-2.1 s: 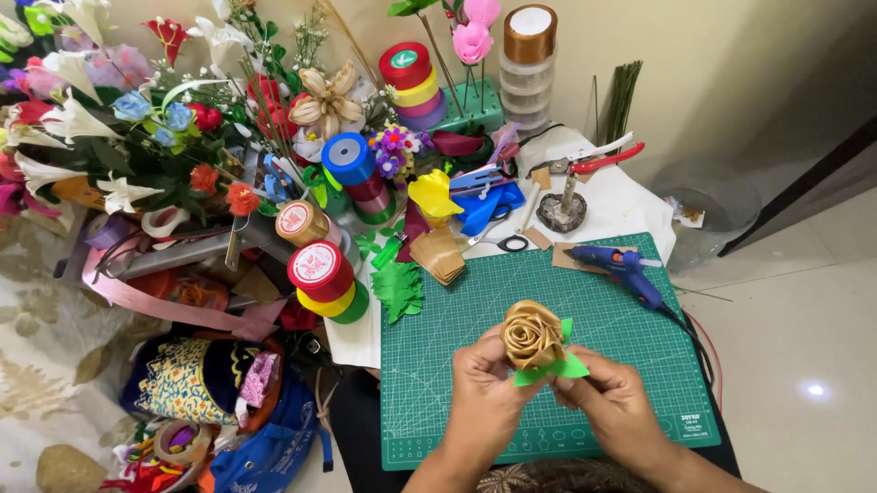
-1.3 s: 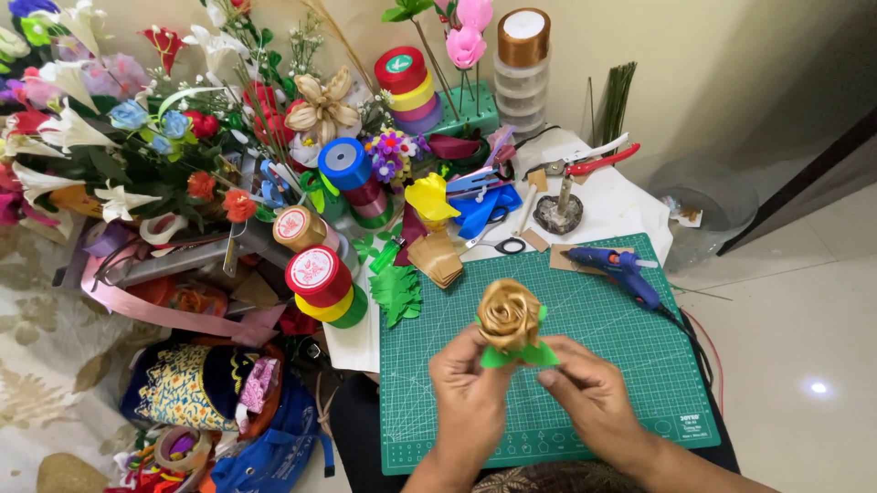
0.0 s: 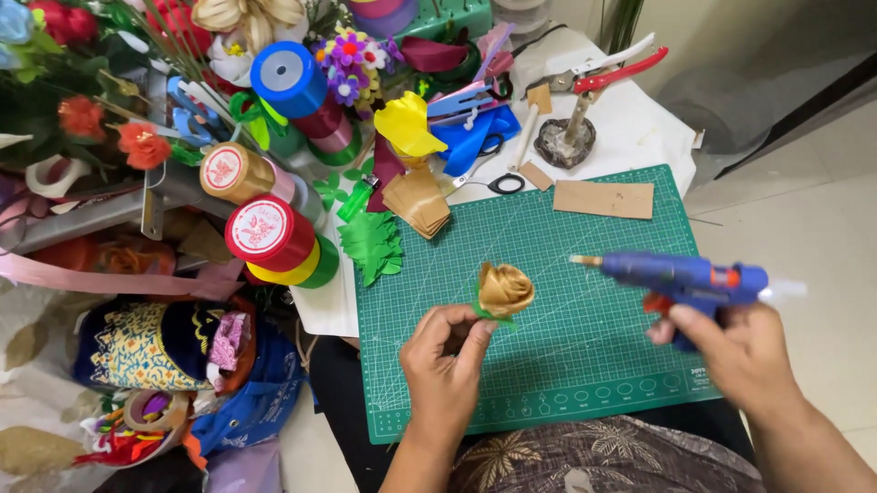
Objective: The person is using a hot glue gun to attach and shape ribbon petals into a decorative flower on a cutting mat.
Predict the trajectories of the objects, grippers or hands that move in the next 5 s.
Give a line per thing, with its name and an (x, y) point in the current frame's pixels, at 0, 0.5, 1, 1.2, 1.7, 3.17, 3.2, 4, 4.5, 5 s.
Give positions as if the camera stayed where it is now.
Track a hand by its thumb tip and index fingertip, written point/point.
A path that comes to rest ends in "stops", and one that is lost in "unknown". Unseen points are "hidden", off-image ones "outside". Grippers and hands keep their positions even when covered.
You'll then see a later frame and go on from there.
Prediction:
gold ribbon rose with green sepals: (503, 292) (501, 296) (508, 298) (512, 298) (512, 296) (511, 297) (511, 297) (511, 298) (528, 315) (517, 307)
blue hot glue gun: (681, 279) (656, 358) (630, 360) (626, 358) (623, 355) (623, 350) (623, 350) (674, 313) (710, 236) (592, 223)
left hand: (489, 322)/(483, 318) (479, 324)/(482, 324) (483, 325)/(481, 325) (486, 324)/(484, 326) (489, 324)/(484, 322) (486, 323)/(484, 321) (486, 323)/(484, 321) (494, 317)/(498, 322) (506, 341)/(515, 334) (495, 327)/(504, 333)
right hand: (676, 310)/(663, 281) (652, 389)/(647, 344) (629, 391)/(627, 358) (626, 388)/(626, 352) (622, 386)/(622, 352) (624, 382)/(626, 348) (624, 382)/(626, 347) (659, 342)/(655, 302) (696, 248)/(714, 232) (608, 253)/(606, 205)

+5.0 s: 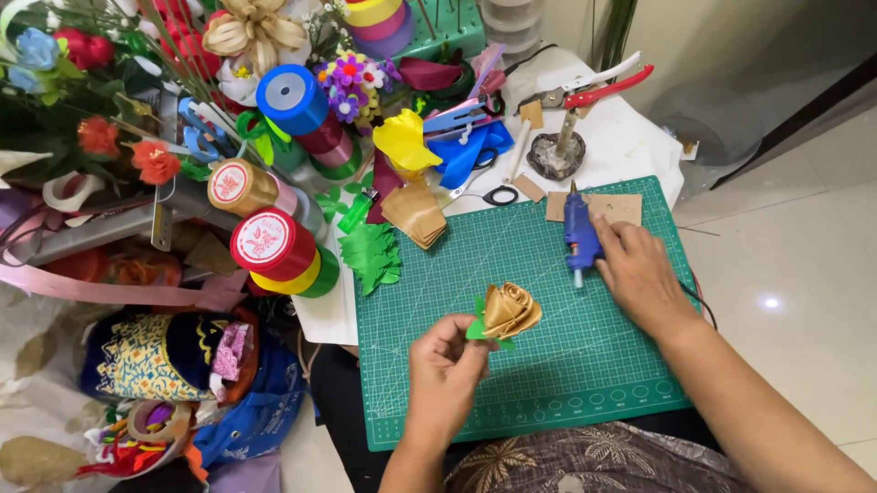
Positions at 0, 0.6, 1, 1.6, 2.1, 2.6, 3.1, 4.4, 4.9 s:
gold ribbon rose with green sepals: (507, 312) (536, 333) (542, 330) (548, 329) (547, 328) (550, 330) (555, 327) (556, 334) (557, 335)
left hand: (486, 332)/(494, 338) (519, 345)/(517, 351) (522, 345)/(522, 353) (530, 356)/(530, 349) (527, 349)/(529, 351) (529, 350)/(530, 354) (536, 350)/(532, 348) (539, 351)/(531, 361) (542, 353)/(530, 363)
right hand: (599, 262)/(595, 215) (551, 363)/(536, 317) (546, 353)/(541, 319) (554, 349)/(552, 323) (552, 346)/(549, 323) (550, 353)/(551, 323) (552, 343)/(557, 322) (556, 360)/(556, 313) (559, 356)/(557, 318)

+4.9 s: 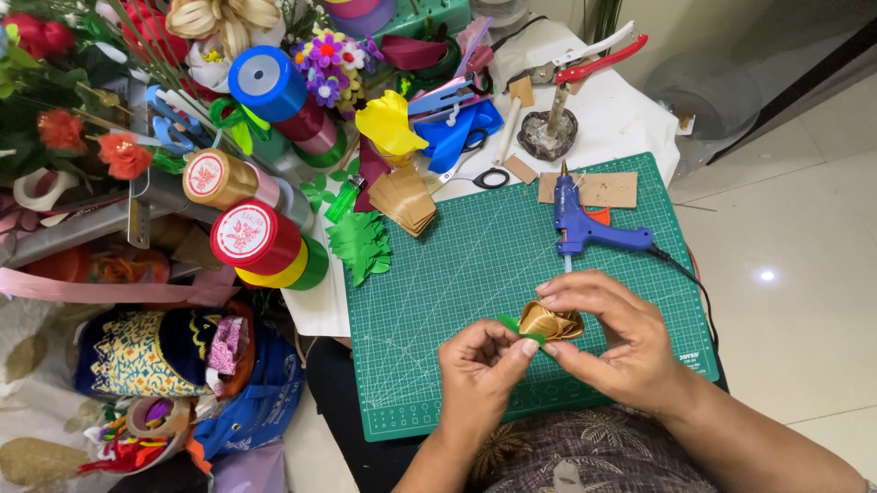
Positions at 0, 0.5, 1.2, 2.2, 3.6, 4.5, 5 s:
gold ribbon rose with green sepals: (547, 322) (546, 322) (547, 322) (546, 325) (545, 317) (533, 317) (529, 317)
right hand: (548, 344)/(545, 305) (545, 341)/(542, 306) (544, 344)/(541, 309) (548, 342)/(541, 317) (542, 327)/(536, 296) (538, 337)/(535, 300) (535, 328)/(530, 296)

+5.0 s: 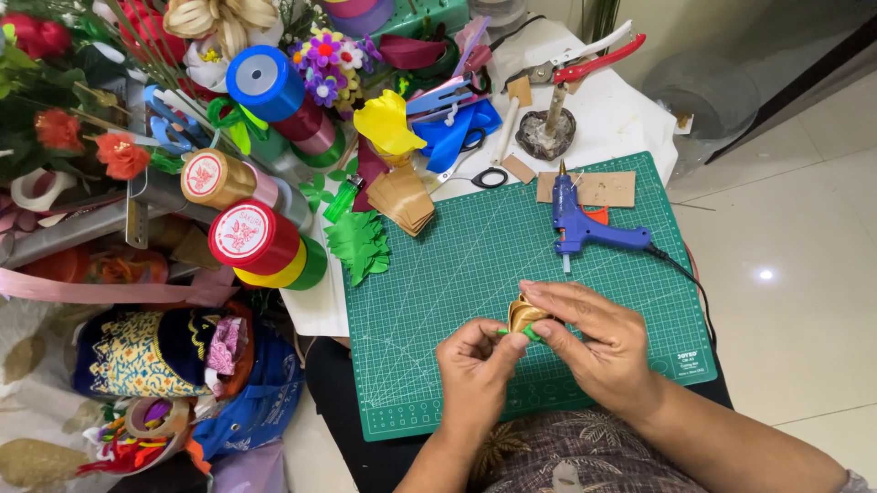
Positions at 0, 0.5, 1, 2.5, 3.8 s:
gold ribbon rose with green sepals: (528, 316) (527, 315) (451, 308) (455, 308) (430, 312)
blue hot glue gun: (581, 225) (581, 225) (581, 225) (580, 344) (594, 337)
left hand: (524, 333)/(517, 345) (530, 336)/(516, 341) (440, 333)/(448, 325) (435, 332)/(452, 320) (415, 325)/(441, 306)
right hand: (534, 327)/(529, 295) (540, 325)/(527, 294) (652, 256)/(654, 252) (595, 376)/(584, 323) (606, 368)/(593, 374)

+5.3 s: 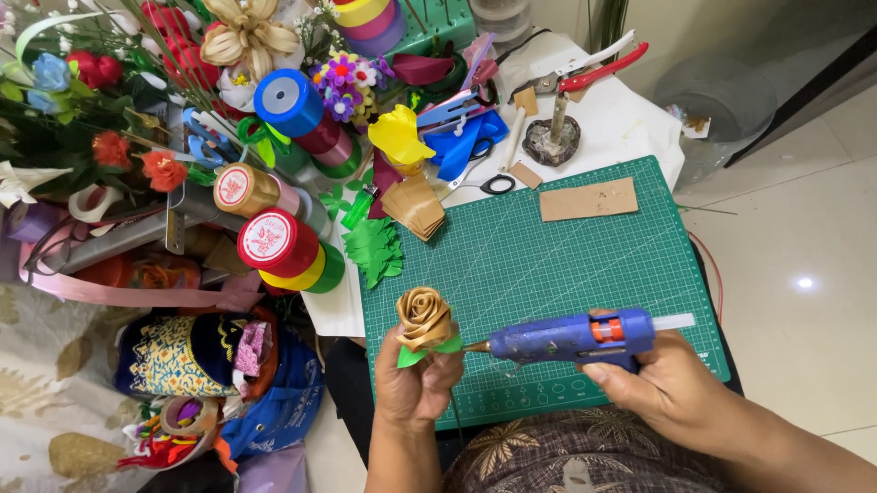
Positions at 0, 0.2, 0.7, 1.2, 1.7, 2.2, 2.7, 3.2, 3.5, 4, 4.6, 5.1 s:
gold ribbon rose with green sepals: (425, 320) (415, 336) (410, 357) (408, 355) (405, 350) (434, 302) (450, 318) (491, 325) (498, 322) (509, 322) (518, 332) (525, 334)
blue hot glue gun: (574, 338) (583, 330) (554, 339) (557, 338) (581, 304) (591, 207) (593, 226) stops
left hand: (408, 323)/(440, 321) (397, 334)/(428, 330) (402, 335)/(451, 347) (404, 337)/(447, 346) (403, 347)/(437, 348) (417, 314)/(453, 295) (428, 320)/(465, 314) (469, 322)/(507, 335) (475, 322)/(510, 333) (489, 325)/(525, 334) (502, 332)/(515, 350) (506, 333)/(517, 353)
right hand: (593, 368)/(574, 341) (598, 364)/(573, 346) (574, 371)/(552, 331) (578, 370)/(554, 333) (595, 340)/(582, 317) (606, 225)/(605, 197) (569, 302)/(571, 294) (526, 356)/(535, 337) (534, 353)/(540, 337) (534, 343)/(547, 331) (538, 341)/(524, 313) (539, 347)/(534, 324)

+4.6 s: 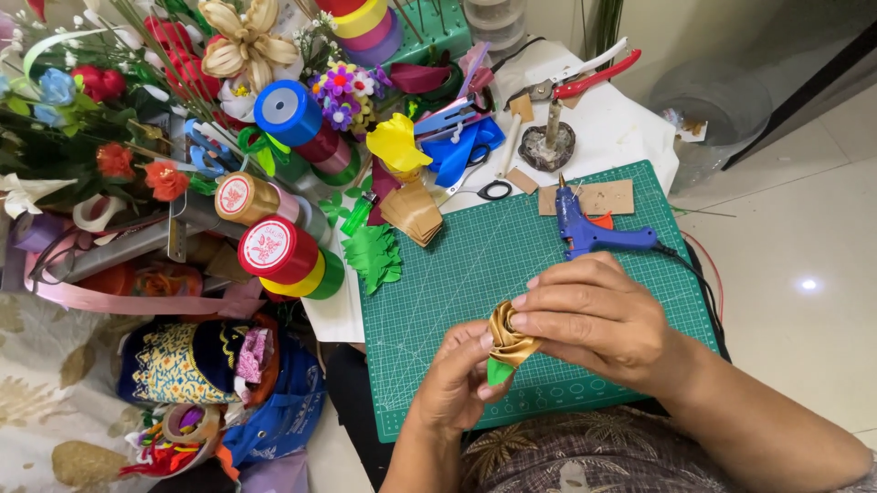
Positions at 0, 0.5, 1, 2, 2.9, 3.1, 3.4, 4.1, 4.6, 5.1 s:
gold ribbon rose with green sepals: (511, 334) (518, 336) (520, 329) (509, 296) (509, 296) (513, 298) (518, 299) (523, 305) stops
left hand: (497, 335)/(510, 353) (501, 336)/(512, 355) (495, 331)/(489, 356) (496, 313)/(488, 336) (495, 314)/(490, 337) (501, 317)/(493, 340) (506, 320)/(497, 343) (506, 335)/(503, 336) (515, 334)/(499, 344) (515, 334)/(500, 344)
right hand: (530, 343)/(515, 316) (531, 349)/(525, 327) (542, 337)/(527, 317) (586, 294)/(578, 291) (521, 332)/(534, 326) (526, 326)/(539, 318) (528, 322)/(546, 318) (529, 327)/(545, 300) (526, 335)/(541, 313) (531, 332)/(541, 311)

